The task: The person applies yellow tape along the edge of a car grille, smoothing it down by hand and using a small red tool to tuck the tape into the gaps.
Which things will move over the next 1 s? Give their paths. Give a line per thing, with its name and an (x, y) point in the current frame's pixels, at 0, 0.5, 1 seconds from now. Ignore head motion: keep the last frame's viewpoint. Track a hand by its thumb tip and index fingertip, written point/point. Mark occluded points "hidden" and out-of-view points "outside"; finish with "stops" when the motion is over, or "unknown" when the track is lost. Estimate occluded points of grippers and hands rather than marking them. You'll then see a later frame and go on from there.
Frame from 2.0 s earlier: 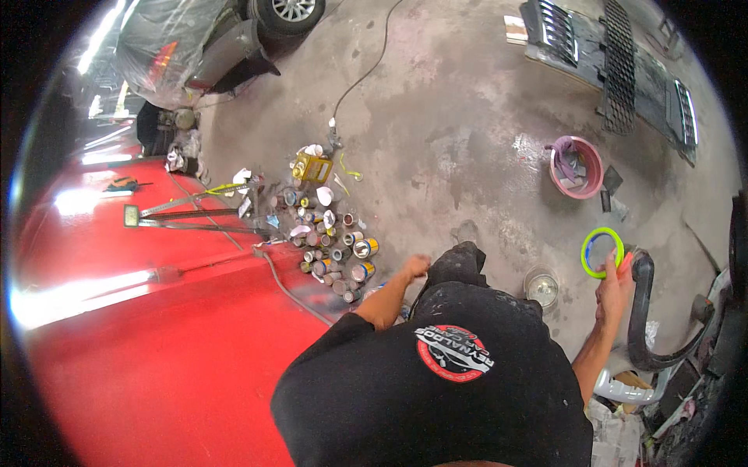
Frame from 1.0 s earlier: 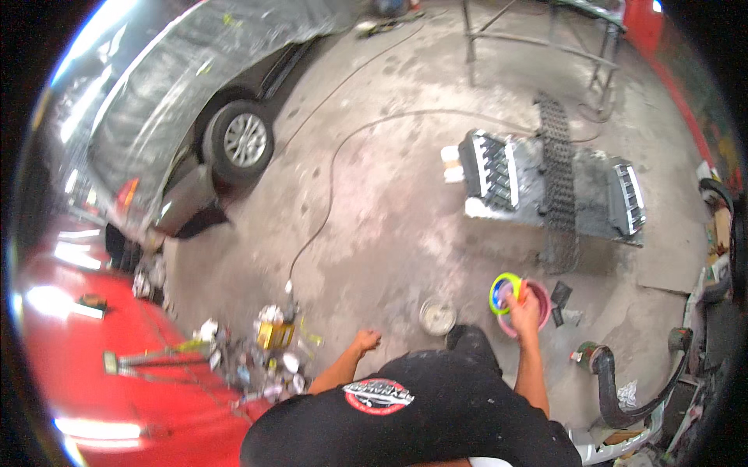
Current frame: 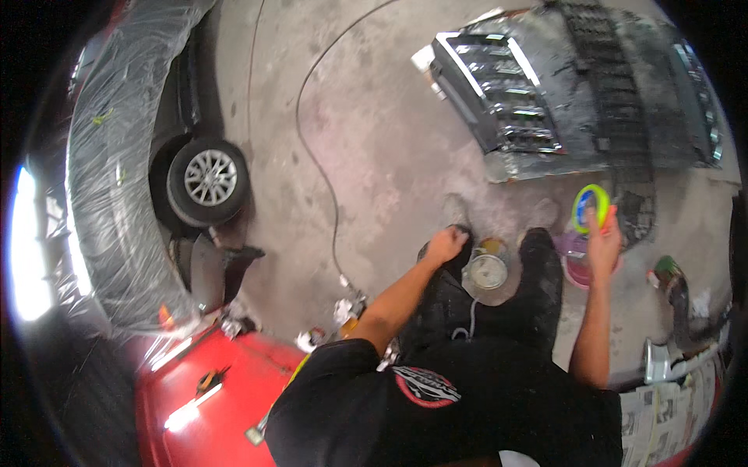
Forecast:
yellow tape roll: (590, 209) (591, 130) (592, 165)
small red tool: (611, 215) (608, 154) (601, 191)
left hand: (466, 235)/(456, 239) (439, 119)/(441, 123) (450, 66)/(452, 63)
right hand: (591, 210)/(596, 207) (590, 140)/(591, 143) (594, 175)/(592, 176)

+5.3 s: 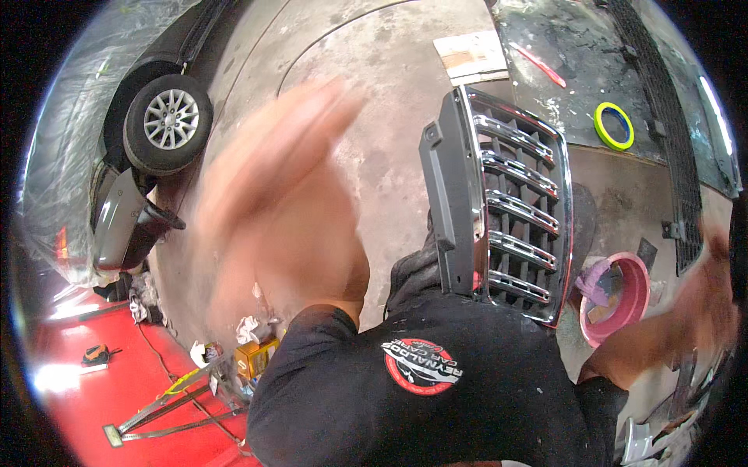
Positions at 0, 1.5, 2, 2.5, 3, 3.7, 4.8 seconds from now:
yellow tape roll: (614, 126) (560, 240) (474, 308) (487, 304) (480, 250) (484, 222) (482, 213)
left hand: (324, 180)/(336, 106) (348, 240)/(382, 241) (446, 336)/(452, 304) (454, 307)/(468, 276) (472, 258)/(479, 241) (484, 225)/(485, 195) (483, 200)/(487, 196)

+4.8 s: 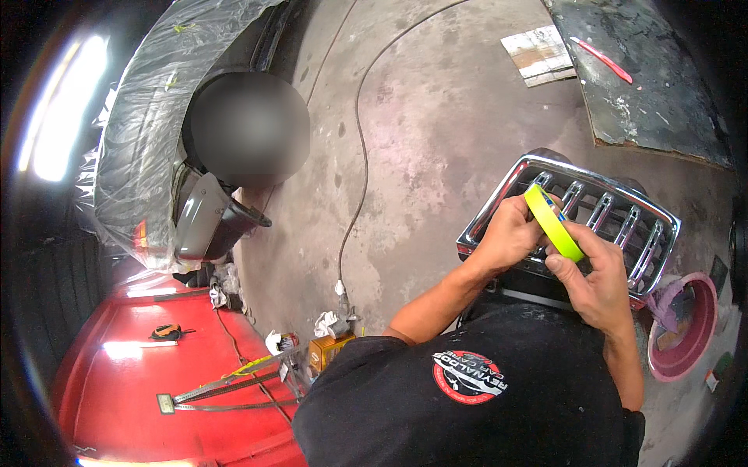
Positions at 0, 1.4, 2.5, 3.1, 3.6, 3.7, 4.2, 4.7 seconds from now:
yellow tape roll: (554, 223) (562, 221) (572, 212) (556, 243) (516, 266) (510, 274) (495, 304) (514, 283)
left hand: (553, 210)/(558, 205) (543, 220)/(548, 177) (552, 229)/(557, 205) (514, 248)/(515, 235) (477, 276)/(481, 266) (470, 283)/(477, 274) (465, 327)/(458, 316) (482, 309)/(475, 289)
right hand: (548, 263)/(556, 226) (552, 251)/(558, 217) (563, 252)/(569, 212) (535, 279)/(541, 242) (496, 302)/(501, 271) (490, 310)/(494, 280) (474, 342)/(471, 312) (492, 317)/(491, 286)

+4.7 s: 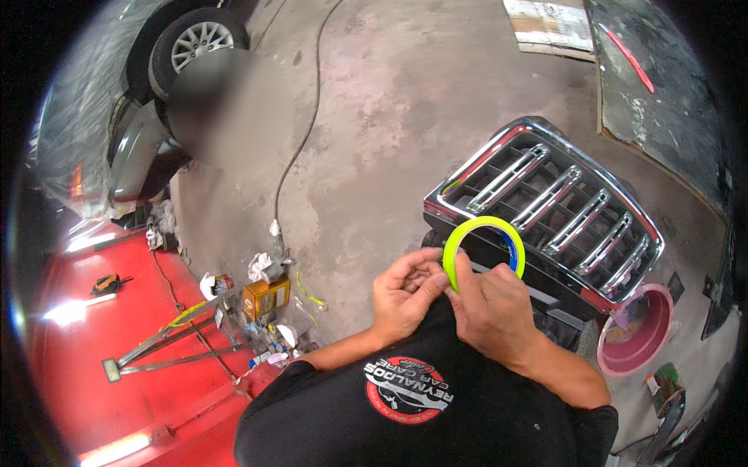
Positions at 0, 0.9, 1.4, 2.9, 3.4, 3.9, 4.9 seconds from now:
yellow tape roll: (484, 255) (482, 264) (497, 255) (488, 285) (625, 335) stops
left hand: (441, 277)/(435, 252) (439, 275)/(439, 270) (463, 281)/(461, 256) (450, 266)/(447, 260) (406, 202)/(407, 196) (425, 208)/(424, 199) (430, 211)/(426, 200)
right hand: (454, 290)/(457, 255) (465, 303)/(459, 264) (476, 291)/(477, 251) (476, 320)/(489, 305) (626, 355)/(633, 339) (625, 336)/(632, 321) (622, 331)/(633, 315)

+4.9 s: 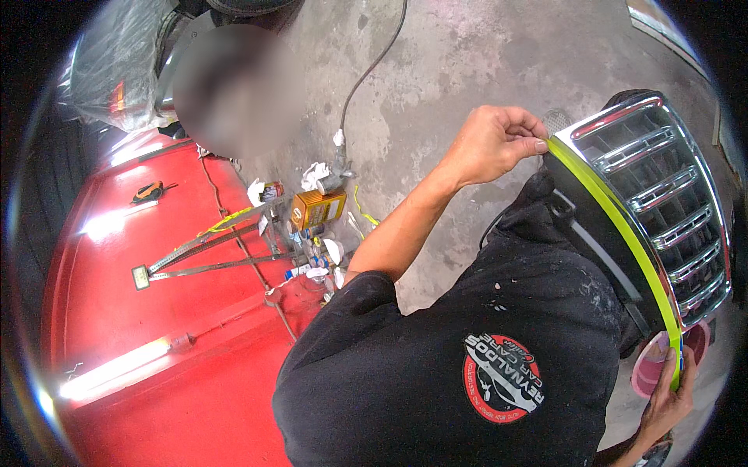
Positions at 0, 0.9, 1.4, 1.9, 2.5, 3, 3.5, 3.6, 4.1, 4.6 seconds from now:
yellow tape roll: (677, 360) (673, 359) (683, 383) (685, 385) (686, 388) (686, 390) (684, 393) (678, 394) hidden hidden
chrome car grille: (643, 212) (643, 212) (647, 225) (625, 272) (624, 275) (636, 274) (635, 278) (638, 282) (642, 292) (642, 295)
left hand: (543, 149)/(539, 136) (546, 142)/(546, 127) (550, 129)/(557, 127) (515, 173)/(524, 170) (512, 174)/(513, 135) (555, 208)/(581, 179) (563, 225)/(571, 193) (568, 225)/(574, 192) (564, 226)/(560, 187) (568, 227)/(564, 192)

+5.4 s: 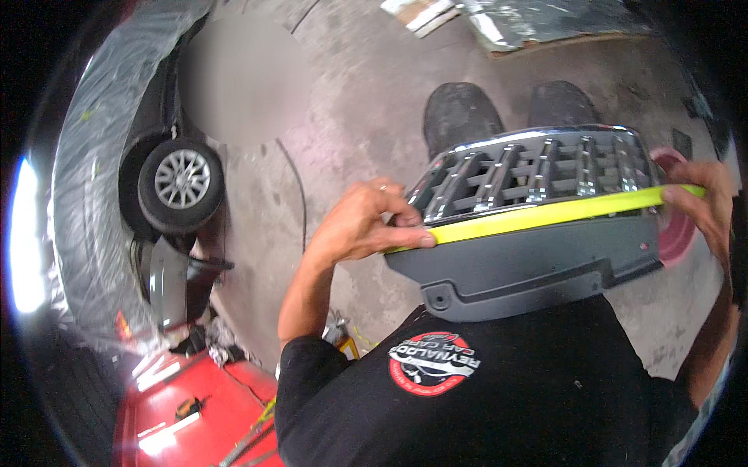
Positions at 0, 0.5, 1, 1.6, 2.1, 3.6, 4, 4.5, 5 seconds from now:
yellow tape roll: (685, 193) (681, 190) (682, 196) (673, 197) (669, 197) (676, 202) (670, 208) stops
chrome car grille: (528, 217) (516, 218) (517, 219) (526, 217) (528, 214) (540, 208) (536, 205) stops
left hand: (426, 242)/(408, 228) (427, 248)/(409, 234) (426, 246)/(406, 233) (422, 248)/(398, 233) (419, 246)/(399, 229) (567, 217)/(560, 171) (559, 215)/(556, 170) (558, 212)/(550, 171) (556, 211)/(548, 171)
right hand: (678, 195)/(685, 168) (671, 192)/(664, 167) (670, 198)/(683, 183) (658, 203)/(668, 198) (655, 203)/(667, 198) (665, 220)/(670, 207) (660, 222)/(662, 206) (656, 220)/(658, 207) (652, 221)/(655, 206)

